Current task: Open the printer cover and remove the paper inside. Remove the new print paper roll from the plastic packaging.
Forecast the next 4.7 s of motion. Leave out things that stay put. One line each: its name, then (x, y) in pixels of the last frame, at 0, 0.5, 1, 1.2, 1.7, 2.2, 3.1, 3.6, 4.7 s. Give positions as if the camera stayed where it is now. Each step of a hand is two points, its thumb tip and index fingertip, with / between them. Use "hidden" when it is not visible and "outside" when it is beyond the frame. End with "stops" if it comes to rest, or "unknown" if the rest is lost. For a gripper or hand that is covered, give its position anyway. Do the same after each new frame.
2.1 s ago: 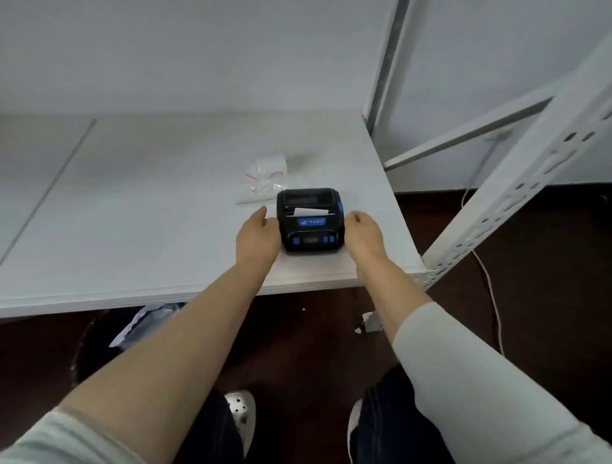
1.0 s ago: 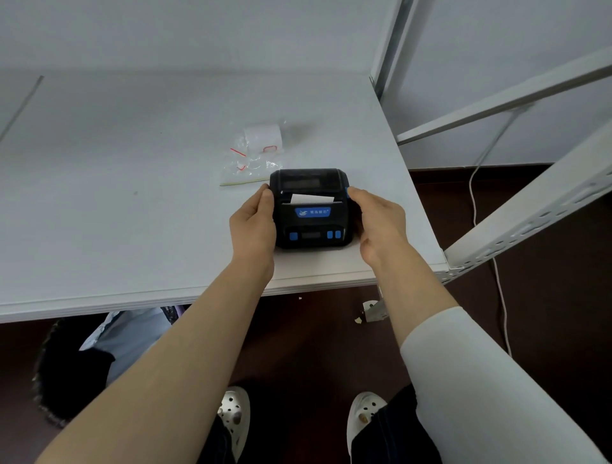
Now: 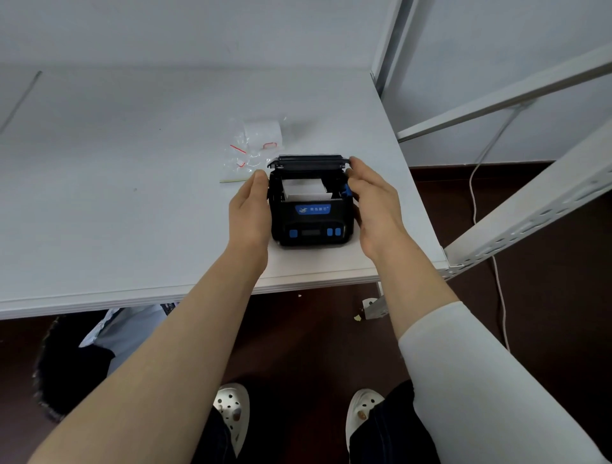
black portable printer: (312, 204) (309, 197) (331, 197) stops
curled white paper remnant: (306, 189) (306, 189) (305, 183) (309, 184) (268, 148) (189, 184) stops
clear plastic zip bag: (249, 153) (249, 153) (249, 153) (249, 153) (249, 153) (249, 153) (253, 155) (261, 137) (255, 240)
left hand: (264, 172)/(270, 174) (265, 184)/(272, 178) (290, 202)/(295, 182) (298, 198)/(298, 176) (251, 165)/(254, 166) (222, 183)/(209, 162) (255, 186)/(261, 176) (235, 143)/(244, 152) (269, 194)/(272, 202)
right hand: (350, 183)/(348, 162) (347, 185)/(352, 148) (323, 201)/(320, 179) (328, 181)/(323, 172) (323, 151)/(327, 129) (347, 174)/(353, 154) (327, 165)/(327, 144) (306, 168)/(287, 155) (264, 184)/(266, 199)

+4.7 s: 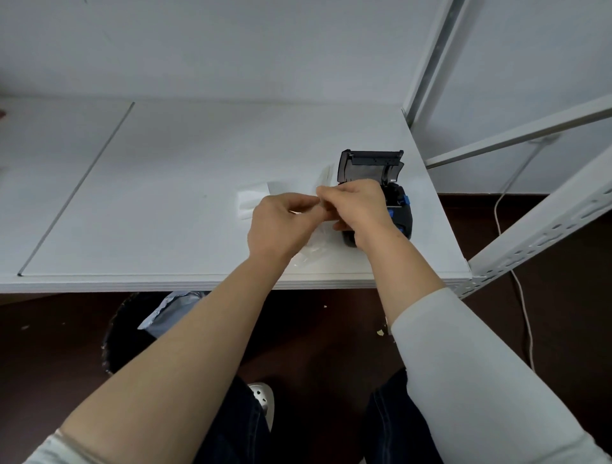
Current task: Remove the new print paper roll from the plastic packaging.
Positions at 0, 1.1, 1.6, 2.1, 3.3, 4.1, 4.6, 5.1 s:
clear plastic zip bag: (314, 234) (313, 211) (319, 205) (311, 215) (277, 223) (268, 220) (276, 207) (256, 209)
full white paper roll: hidden (309, 234) (307, 214) (294, 217) (286, 222) (298, 218) (321, 203) (318, 203)
red-bordered label: hidden hidden hidden hidden (282, 213) (301, 211) (329, 193) (320, 193)
left hand: (325, 201)/(327, 207) (283, 186)/(294, 195) (301, 236)/(281, 196) (293, 239)/(278, 200) (272, 227)/(260, 222) (267, 229)/(265, 211) (264, 194)/(241, 166) (305, 184)/(314, 196)
right hand: (319, 194)/(319, 206) (341, 195)/(338, 196) (351, 191)/(345, 182) (335, 188)/(322, 186) (308, 238)/(303, 200) (298, 236)/(303, 187) (317, 224)/(336, 172) (334, 220)/(336, 179)

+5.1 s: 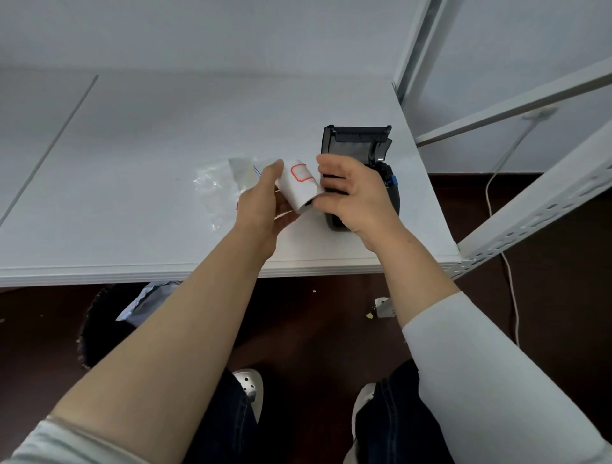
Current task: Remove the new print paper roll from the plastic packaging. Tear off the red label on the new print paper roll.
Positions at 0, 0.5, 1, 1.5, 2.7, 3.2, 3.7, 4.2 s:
full white paper roll: (299, 185) (294, 188) (292, 191) (293, 191) (291, 189) (289, 175) stops
red-bordered label: (301, 173) (296, 179) (297, 184) (297, 184) (295, 183) (302, 179) (304, 183) (306, 186)
left hand: (283, 163)/(294, 177) (291, 178)/(300, 174) (292, 178)/(291, 168) (293, 177)/(287, 167) (300, 183)/(288, 165) (305, 185)/(290, 162) (307, 191)/(285, 158) (309, 196)/(287, 160)
right hand: (315, 203)/(317, 158) (317, 179)/(311, 162) (312, 181)/(306, 178) (317, 179)/(308, 179) (315, 167)/(317, 181) (310, 175)/(316, 162) (311, 176)/(313, 169) (313, 182)/(317, 175)

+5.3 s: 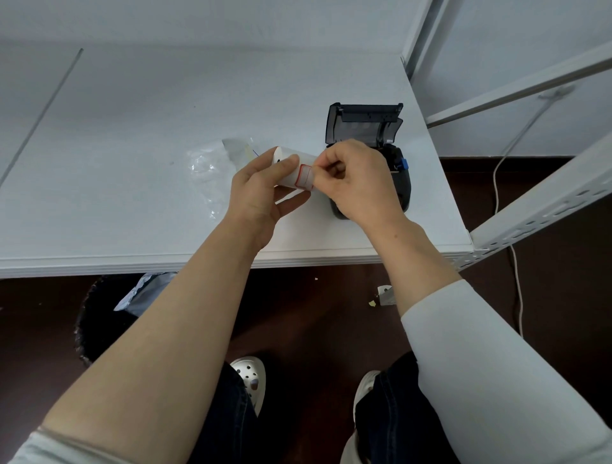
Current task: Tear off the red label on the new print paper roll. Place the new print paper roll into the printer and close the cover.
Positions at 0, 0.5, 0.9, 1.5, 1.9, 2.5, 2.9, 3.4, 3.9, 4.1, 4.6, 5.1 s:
full white paper roll: (295, 169) (292, 167) (289, 165) (267, 148) (183, 142) (213, 156) (230, 164) (225, 164) (226, 165) (236, 164) (286, 154) (349, 149)
red-bordered label: (305, 177) (302, 173) (303, 166) (308, 130) (247, 154) (276, 175) (279, 171) (272, 143) (270, 192) stops
left hand: (298, 162)/(287, 157) (290, 154)/(295, 161) (287, 148)/(284, 154) (248, 129)/(262, 145) (159, 132)/(185, 149) (194, 142)/(210, 160) (213, 148)/(225, 166) (206, 149)/(217, 167) (208, 153)/(220, 170) (219, 151)/(230, 167) (287, 155)/(286, 143) (356, 178)/(351, 131)
right hand: (317, 167)/(315, 167) (315, 165)/(316, 164) (319, 161)/(318, 156) (326, 131)/(325, 130) (257, 159)/(258, 161) (256, 188)/(287, 172) (289, 174)/(291, 190) (269, 154)/(278, 151) (258, 190)/(289, 176) (268, 170)/(284, 159) (302, 158)/(297, 135) (404, 125)/(385, 132)

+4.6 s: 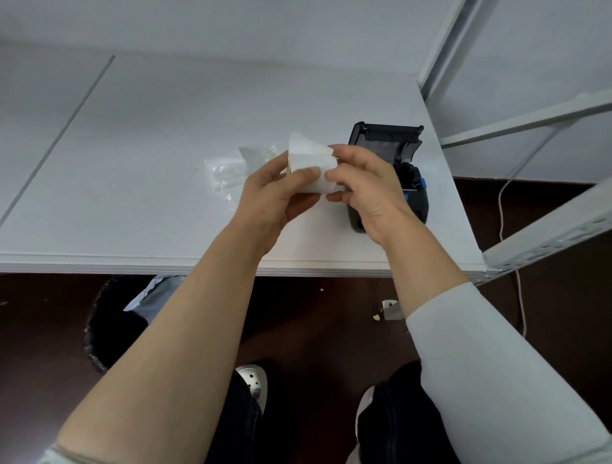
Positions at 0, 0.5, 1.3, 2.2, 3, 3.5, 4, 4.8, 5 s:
black portable printer: (402, 182) (402, 182) (402, 182) (402, 182) (402, 182) (392, 189) (392, 192) (387, 195) (387, 195)
full white paper roll: (312, 168) (370, 166) (405, 162) (382, 173) (389, 181) (393, 176) (390, 186) (386, 180) (386, 180)
left hand: (313, 169)/(311, 157) (379, 194)/(378, 150) (405, 147)/(407, 153) (371, 163)/(375, 149) (396, 197)/(383, 167) (376, 176)/(383, 172) (378, 184)/(379, 185) (353, 173)/(352, 166) (363, 178)/(361, 179)
right hand: (327, 173)/(323, 150) (426, 147)/(408, 152) (428, 152)/(426, 149) (412, 162)/(398, 150) (440, 176)/(418, 145) (433, 152)/(415, 133) (430, 160)/(416, 149) (413, 179)/(420, 171) (415, 183)/(419, 173)

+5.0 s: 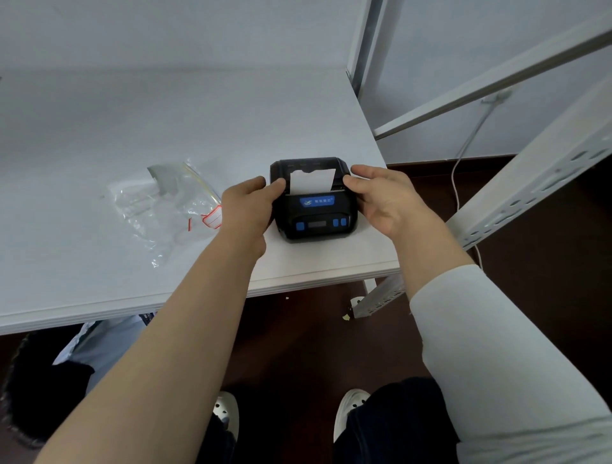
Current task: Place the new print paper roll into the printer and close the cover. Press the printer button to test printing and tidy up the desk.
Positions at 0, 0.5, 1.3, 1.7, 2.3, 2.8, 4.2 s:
left hand: (285, 184)/(282, 185) (276, 193)/(286, 192) (299, 227)/(294, 194) (298, 227)/(292, 197) (298, 227)/(294, 195) (299, 227)/(294, 195) (298, 229)/(294, 201)
right hand: (343, 182)/(348, 170) (345, 182)/(334, 181) (354, 184)/(334, 186) (355, 184)/(332, 187) stops

